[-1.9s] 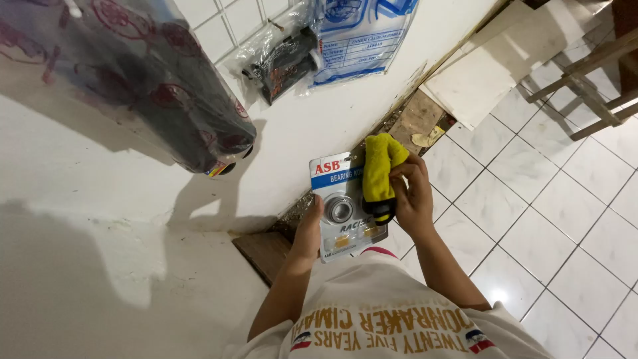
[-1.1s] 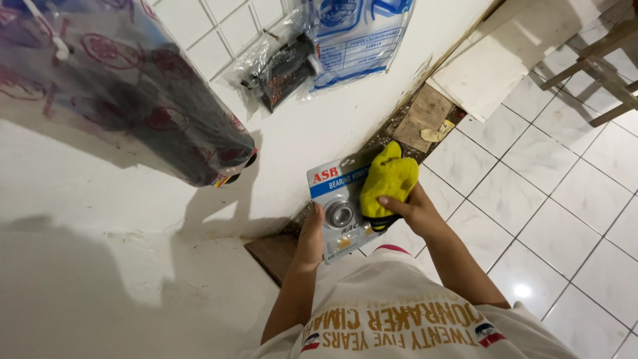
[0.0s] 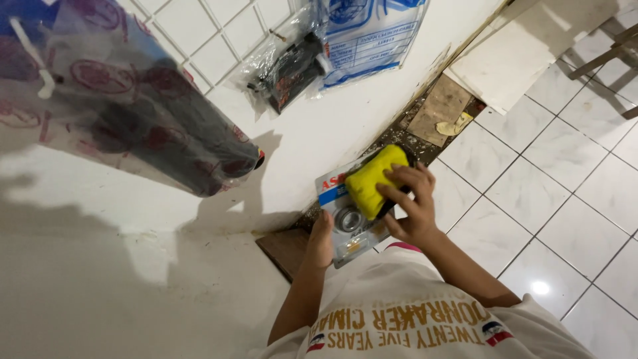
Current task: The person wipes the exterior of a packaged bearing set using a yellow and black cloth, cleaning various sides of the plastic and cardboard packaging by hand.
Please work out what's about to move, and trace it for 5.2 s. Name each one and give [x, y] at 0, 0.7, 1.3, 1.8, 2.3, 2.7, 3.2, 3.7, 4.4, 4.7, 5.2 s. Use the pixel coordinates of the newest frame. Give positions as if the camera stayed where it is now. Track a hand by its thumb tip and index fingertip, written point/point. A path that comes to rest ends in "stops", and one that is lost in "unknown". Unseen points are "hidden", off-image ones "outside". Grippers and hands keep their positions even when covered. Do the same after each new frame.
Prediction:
ASB bearing blister pack: [356, 209] [365, 212] [381, 201] [390, 196] [406, 195] [396, 191] [383, 192] [372, 193] [363, 193] [362, 202] [368, 212]
yellow and black cloth: [378, 182] [387, 184] [429, 169] [441, 158] [430, 192] [413, 191] [397, 167] [383, 152] [340, 191] [361, 162] [366, 184]
left hand: [325, 213]/[338, 198] [343, 221]/[354, 207] [350, 217]/[364, 203] [362, 215]/[368, 204] [379, 206]/[389, 190] [367, 202]/[378, 187] [355, 199]/[363, 206] [344, 205]/[351, 202] [341, 207]/[353, 187] [342, 209]/[356, 195] [348, 215]/[365, 203]
right hand: [383, 211]/[381, 185] [402, 210]/[389, 188] [440, 186]/[435, 167] [456, 176]/[445, 155] [442, 212]/[432, 188] [432, 212]/[420, 196] [402, 185]/[401, 167] [398, 167]/[390, 151] [361, 203]/[342, 191] [373, 185]/[368, 160] [376, 204]/[373, 183]

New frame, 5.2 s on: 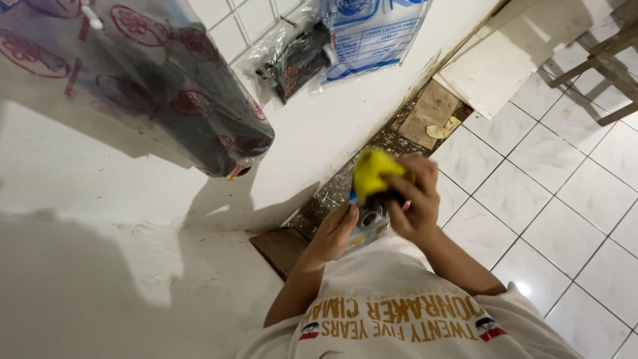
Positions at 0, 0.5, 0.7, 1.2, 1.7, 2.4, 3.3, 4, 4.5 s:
yellow and black cloth: [379, 177] [369, 206] [397, 162] [373, 204] [392, 171] [386, 179] [386, 189] [363, 210] [372, 208]
left hand: [355, 209]/[372, 199] [359, 214]/[370, 200] [351, 209]/[364, 213] [351, 214]/[364, 206] [338, 218]/[345, 224] [338, 207]/[358, 193] [348, 214]/[357, 199] [360, 217]/[367, 194] [355, 218]/[369, 201]
right hand: [388, 197]/[386, 176] [382, 223]/[372, 206] [405, 181]/[405, 157] [387, 222]/[376, 205] [402, 185]/[398, 166] [406, 199]/[395, 174] [405, 203]/[395, 185] [381, 226]/[367, 212] [389, 221]/[376, 208]

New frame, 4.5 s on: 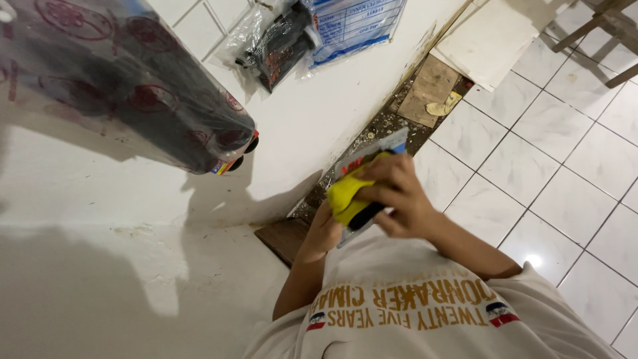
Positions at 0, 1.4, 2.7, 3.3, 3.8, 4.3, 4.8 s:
ASB bearing blister pack: [368, 189] [370, 190] [372, 192] [360, 194] [359, 190] [349, 188] [345, 184]
yellow and black cloth: [357, 193] [350, 196] [355, 191] [389, 154] [363, 186] [400, 146] [399, 159]
left hand: [345, 205]/[359, 187] [343, 198]/[360, 177] [343, 204]/[363, 188] [332, 199]/[343, 184] [331, 200]/[343, 189] [318, 198]/[329, 187] [303, 192]/[324, 178]
right hand: [375, 205]/[360, 193] [361, 218]/[354, 193] [369, 209]/[358, 188] [404, 170]/[395, 148] [379, 202]/[367, 180] [416, 166]/[408, 140] [417, 178]/[406, 153]

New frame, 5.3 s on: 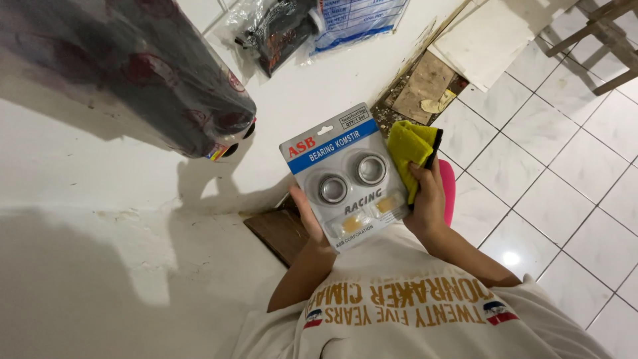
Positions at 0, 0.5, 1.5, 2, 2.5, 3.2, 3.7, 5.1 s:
ASB bearing blister pack: [346, 177] [339, 166] [325, 174] [342, 179] [342, 177] [348, 179] [346, 171] [337, 170]
yellow and black cloth: [413, 155] [412, 147] [362, 145] [357, 162] [347, 145] [327, 194] [338, 165] [335, 212]
left hand: [291, 188]/[323, 158] [293, 183]/[318, 151] [259, 211]/[263, 185] [270, 210]/[264, 188] [326, 186]/[312, 165] [351, 164]/[330, 158] [342, 181]/[320, 168] [325, 170]/[358, 157]
right hand: [413, 168]/[414, 141] [408, 161]/[420, 130] [386, 164]/[368, 139] [381, 169]/[363, 150] [374, 158]/[352, 134] [351, 167]/[330, 161] [351, 176]/[331, 173] [348, 228]/[333, 219]

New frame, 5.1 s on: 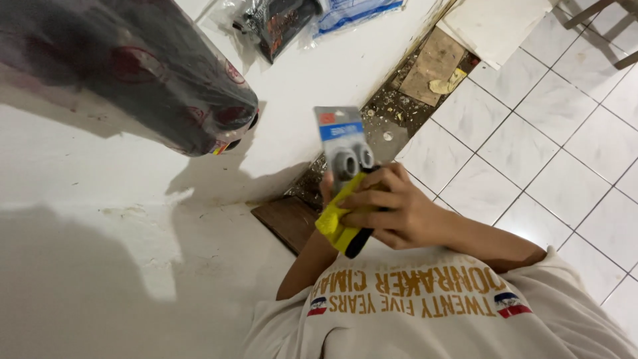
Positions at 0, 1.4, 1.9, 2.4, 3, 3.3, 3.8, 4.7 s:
ASB bearing blister pack: [349, 168] [323, 166] [317, 164] [325, 166] [356, 180] [363, 182] [362, 177] [361, 168]
yellow and black cloth: [349, 212] [364, 190] [370, 179] [398, 132] [389, 132] [401, 123] [390, 126] [370, 132]
left hand: [337, 168]/[369, 153] [300, 222]/[330, 188] [292, 242]/[323, 212] [285, 234]/[318, 210] [289, 226]/[321, 208] [295, 234]/[326, 218] [341, 182]/[373, 171] [351, 187]/[359, 176]
right hand: [363, 229]/[348, 220] [380, 205]/[361, 196] [380, 187]/[363, 188] [384, 165]/[383, 164] [409, 148]/[381, 149] [429, 140]/[396, 140] [428, 138]/[408, 112] [400, 137]/[372, 127]

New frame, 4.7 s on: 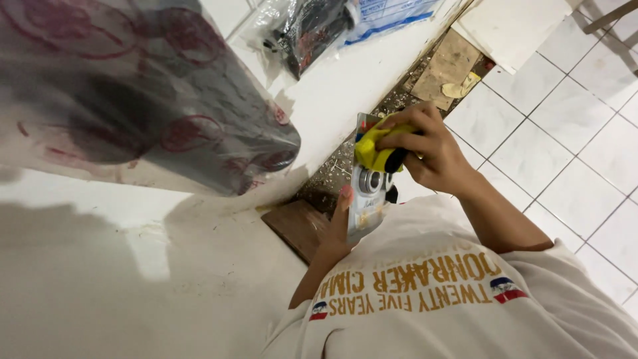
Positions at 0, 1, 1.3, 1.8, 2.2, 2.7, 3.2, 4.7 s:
ASB bearing blister pack: [371, 179] [363, 184] [367, 179] [369, 185] [369, 184] [357, 179] hidden hidden
yellow and black cloth: [383, 148] [374, 146] [369, 170] [372, 162] [374, 148] [372, 163] [362, 178] [370, 153]
left hand: [362, 199]/[369, 187] [340, 203]/[376, 182] [340, 208]/[373, 180] [333, 220]/[361, 184] [344, 228]/[368, 178] [347, 230]/[363, 172] unknown
right hand: [413, 153]/[384, 144] [399, 149]/[376, 142] [382, 187]/[366, 196] [394, 169]/[371, 181] [404, 153]/[379, 144] [399, 165]/[373, 152] [396, 182]/[366, 172] [396, 165]/[367, 164]

